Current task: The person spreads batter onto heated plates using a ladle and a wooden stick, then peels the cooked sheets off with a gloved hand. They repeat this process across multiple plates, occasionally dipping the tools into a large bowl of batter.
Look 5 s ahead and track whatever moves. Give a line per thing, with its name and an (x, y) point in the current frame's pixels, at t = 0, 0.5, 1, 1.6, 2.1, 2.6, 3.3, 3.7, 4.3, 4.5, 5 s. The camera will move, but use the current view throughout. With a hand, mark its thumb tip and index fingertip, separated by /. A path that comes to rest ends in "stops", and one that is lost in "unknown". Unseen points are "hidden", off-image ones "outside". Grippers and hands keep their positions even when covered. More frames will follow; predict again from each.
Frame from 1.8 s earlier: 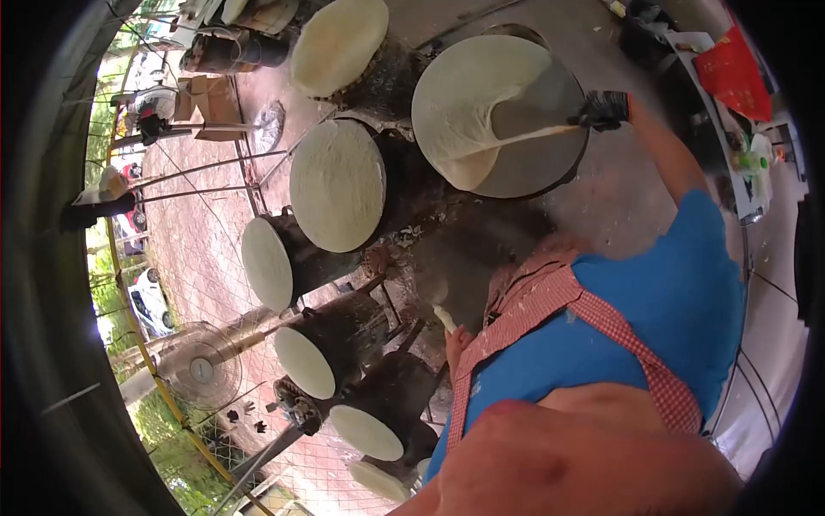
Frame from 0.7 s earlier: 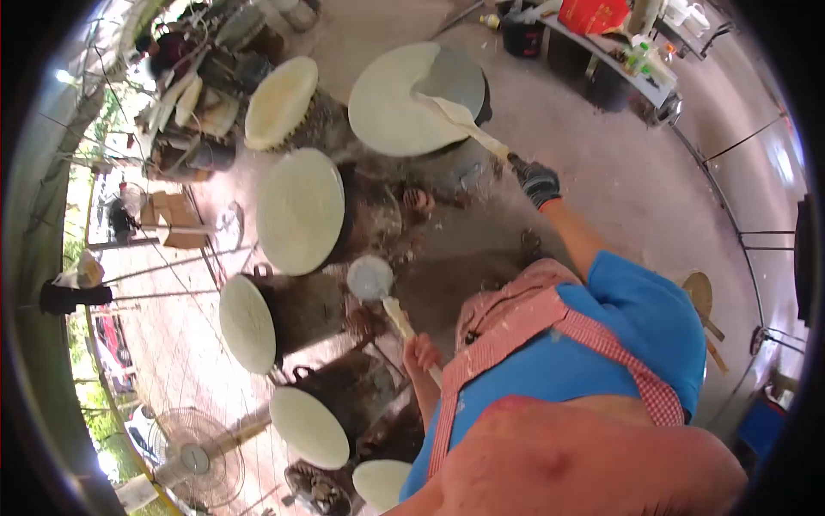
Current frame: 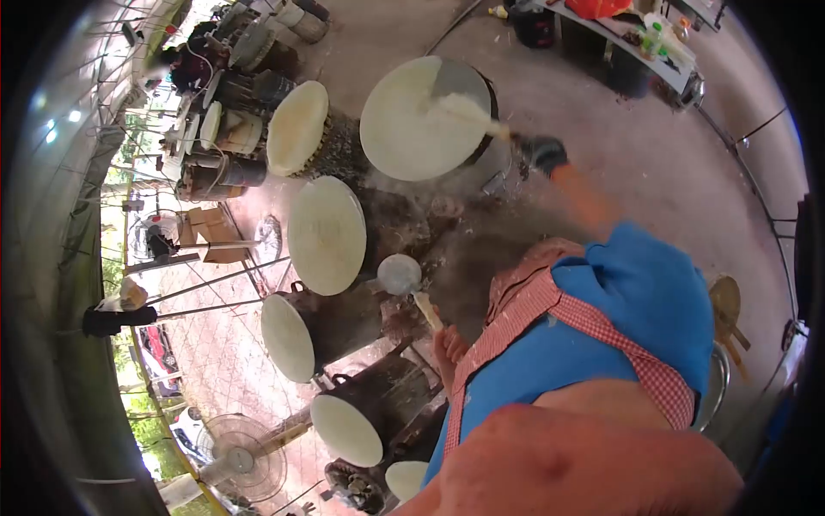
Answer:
metal ladle with pale handle: (420, 301) (443, 274) (422, 292) (416, 277) (433, 183) (390, 259) (433, 423) (471, 450) (469, 436) (478, 439) (512, 461)
flat wooden spreading stick: (477, 119) (439, 65) (473, 76) (443, 113) (463, 124) (392, 186) (368, 392) (407, 441) (399, 473) (369, 485) (375, 497)
thin round cooked sheet: (406, 480) (406, 480) (406, 480) (406, 480) (406, 480) (406, 480) (406, 480) (406, 480) (406, 480) (406, 480) (418, 513)
left hand: (439, 332)/(441, 346) (459, 301)/(460, 306) (440, 315)/(439, 326) (421, 291)/(422, 302) (423, 167)/(420, 170) (399, 270)/(404, 287) (439, 420)/(453, 425) (480, 446)/(470, 447) (477, 428)/(464, 432) (486, 431)/(474, 436) (521, 453)/(509, 458)
right hand: (512, 147)/(513, 139) (468, 80)/(477, 81) (491, 121)/(496, 131) (485, 109)/(488, 108) (516, 145)/(509, 134) (473, 202)/(461, 186) (378, 354)/(377, 349) (393, 408)/(387, 408) (395, 442)/(391, 437) (391, 468)/(390, 459) (396, 481)/(392, 473)

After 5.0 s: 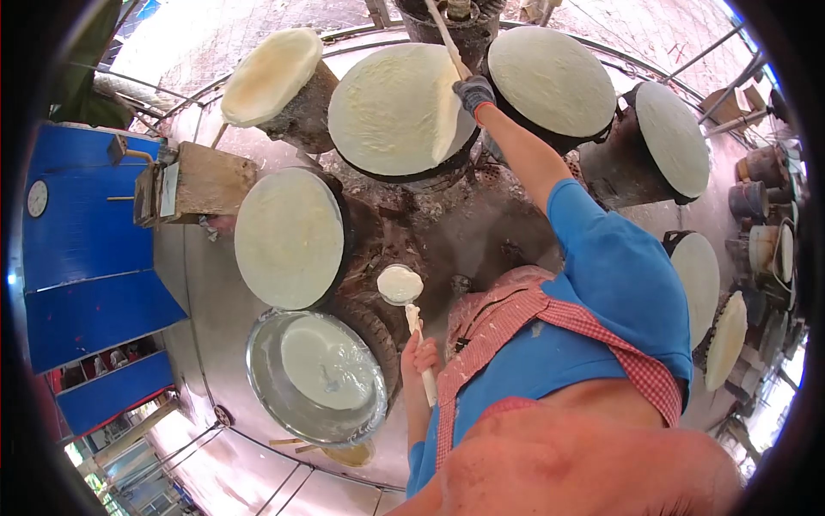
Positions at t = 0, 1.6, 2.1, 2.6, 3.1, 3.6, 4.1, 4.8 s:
metal ladle with pale handle: (411, 316) (388, 329) (365, 300) (340, 269) (353, 309) (329, 401) (330, 400) (260, 451)
flat wooden spreading stick: (446, 36) hidden hidden (194, 28) (224, 146) (261, 310) (298, 376) (264, 402)
thin round cooked sheet: (400, 110) (359, 105) (303, 85) (270, 76) stops
left hand: (415, 333)/(423, 325) (394, 346)/(397, 338) unknown
right hand: (455, 86)/(466, 86) (372, 51)/(384, 50) unknown

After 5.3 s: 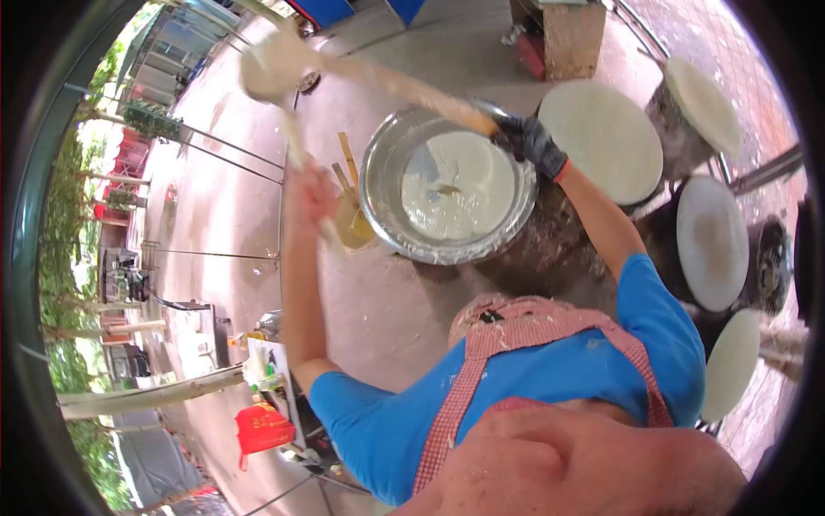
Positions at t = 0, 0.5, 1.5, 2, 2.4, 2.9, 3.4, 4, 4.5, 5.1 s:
metal ladle with pale handle: (293, 129) (442, 182) (729, 215) (728, 186) (667, 217) (651, 218) (649, 221) (659, 240) (622, 246) (600, 255)
flat wooden spreading stick: (406, 88) (510, 198) (743, 298) (736, 239) (737, 227) (740, 251) (733, 261) (729, 244) (746, 234) (709, 237)
left hand: (316, 165)/(317, 168) (429, 204)/(438, 220) (715, 227)/(725, 211) (715, 205)/(723, 182) (646, 239)/(657, 215) (632, 249)/(638, 218) (643, 253)/(638, 225) (650, 274)/(647, 246) (616, 279)/(611, 262) (596, 289)/(593, 277)
right hand: (496, 140)/(497, 132) (559, 274)/(565, 266) (720, 332)/(724, 327) (721, 279)/(724, 279) (725, 267)/(724, 270) (729, 283)/(726, 285) (718, 284)/(717, 282) (723, 296)/(724, 288) (735, 279)/(735, 276) (723, 290)/(724, 285)

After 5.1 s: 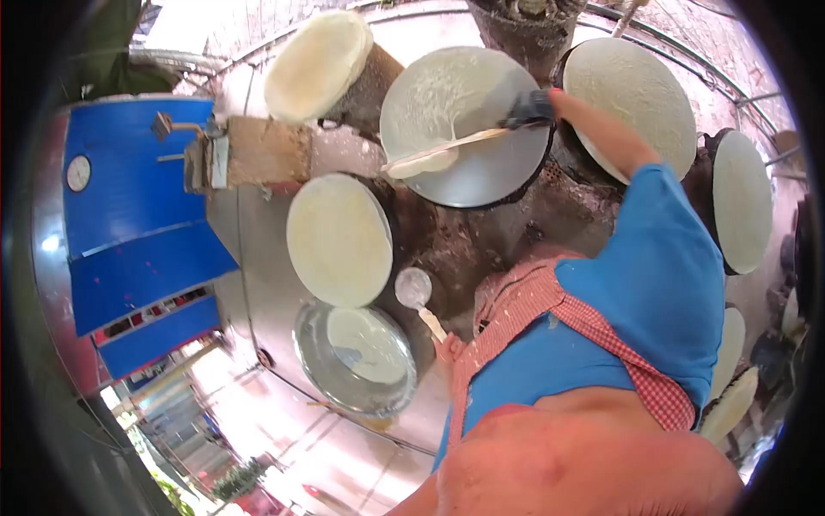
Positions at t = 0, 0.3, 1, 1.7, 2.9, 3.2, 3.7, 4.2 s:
metal ladle with pale handle: (427, 316) (429, 330) (400, 353) (390, 372) (426, 325) (406, 313) (401, 279) (457, 201)
flat wooden spreading stick: (447, 147) (413, 111) (452, 233) (517, 170) (505, 149) (490, 165) (523, 131) (495, 180)
left hand: (453, 334)/(444, 328) (450, 348)/(447, 350) (410, 368)/(408, 380) (405, 394)/(408, 405) (429, 348)/(426, 357) (409, 337)/(415, 325) (405, 293)/(407, 281) (476, 198)/(471, 212)
right hand: (522, 132)/(516, 126) (488, 104)/(497, 109) (492, 270)/(487, 257) (534, 215)/(538, 207) (528, 179)/(532, 174) (531, 207)/(532, 199) (559, 174)/(558, 160) (535, 225)/(533, 213)

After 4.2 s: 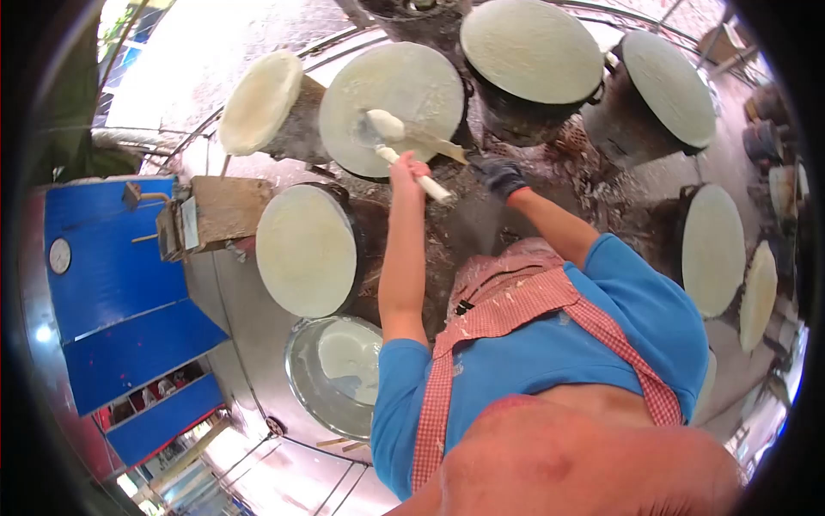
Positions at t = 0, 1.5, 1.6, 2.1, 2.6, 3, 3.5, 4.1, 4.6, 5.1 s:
metal ladle with pale handle: (392, 156) (640, 198) (647, 205) (640, 233) (640, 282) (622, 263) (542, 203) (546, 199) (541, 208) (505, 170)
flat wooden spreading stick: (425, 138) (712, 331) (695, 355) (663, 319) (728, 327) (722, 314) (647, 132) (603, 146) (512, 102) hidden
thin round cooked sheet: (531, 50) (531, 50) (531, 50) (531, 50) (531, 50) (531, 50) (531, 50) (531, 50) (537, 49) (542, 12)
left hand: (409, 149)/(407, 162) (628, 203)/(621, 207) (636, 205)/(630, 207) (627, 231)/(621, 231) (627, 287)/(620, 298) (608, 271)/(599, 283) (535, 217)/(522, 228) (541, 215)/(537, 228) (538, 225)/(546, 230) (501, 184)/(494, 197)
right hand: (476, 166)/(471, 158) (679, 355)/(678, 360) (659, 376)/(657, 383) (631, 370)/(639, 372) (711, 327)/(710, 326) (692, 318)/(692, 319) (639, 169)/(645, 160) (643, 199)/(647, 186) (562, 101)/(553, 89) outside

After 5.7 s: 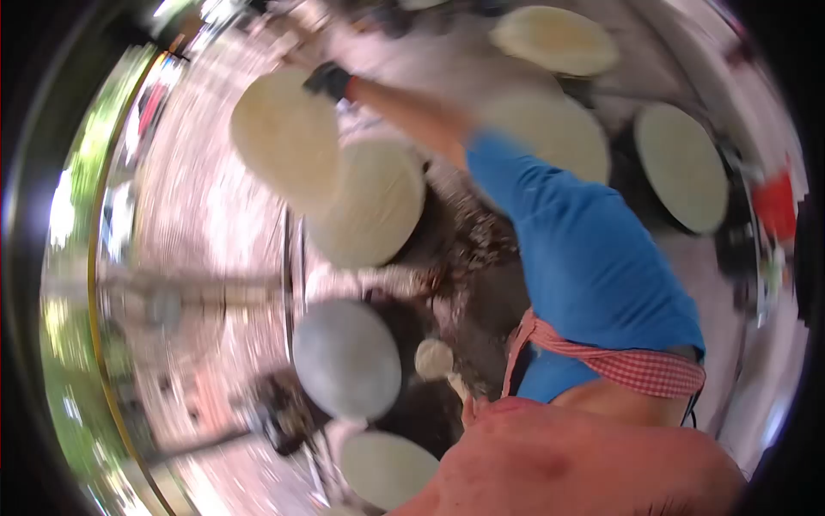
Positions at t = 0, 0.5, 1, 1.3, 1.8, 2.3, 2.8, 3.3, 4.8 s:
metal ladle with pale handle: (454, 379) (481, 275) (493, 309) (551, 425) (632, 510) (628, 481) outside outside (320, 397)
flat wooden spreading stick: hidden hidden hidden (386, 214) outside (608, 502) outside outside (306, 319)
thin round cooked sheet: (286, 139) (555, 26) (552, 40) stops
left hand: (456, 389)/(464, 399) (483, 300)/(494, 309) (506, 332)/(524, 338) (563, 421)/(569, 418) (634, 502)/(637, 498) (623, 481)/(627, 477) outside outside (345, 398)/(320, 399)
right hand: (302, 87)/(303, 87) (597, 30)/(594, 30) (574, 46)/(575, 42) (433, 195)/(427, 191) outside (586, 508)/(578, 508) outside outside (374, 306)/(369, 312)

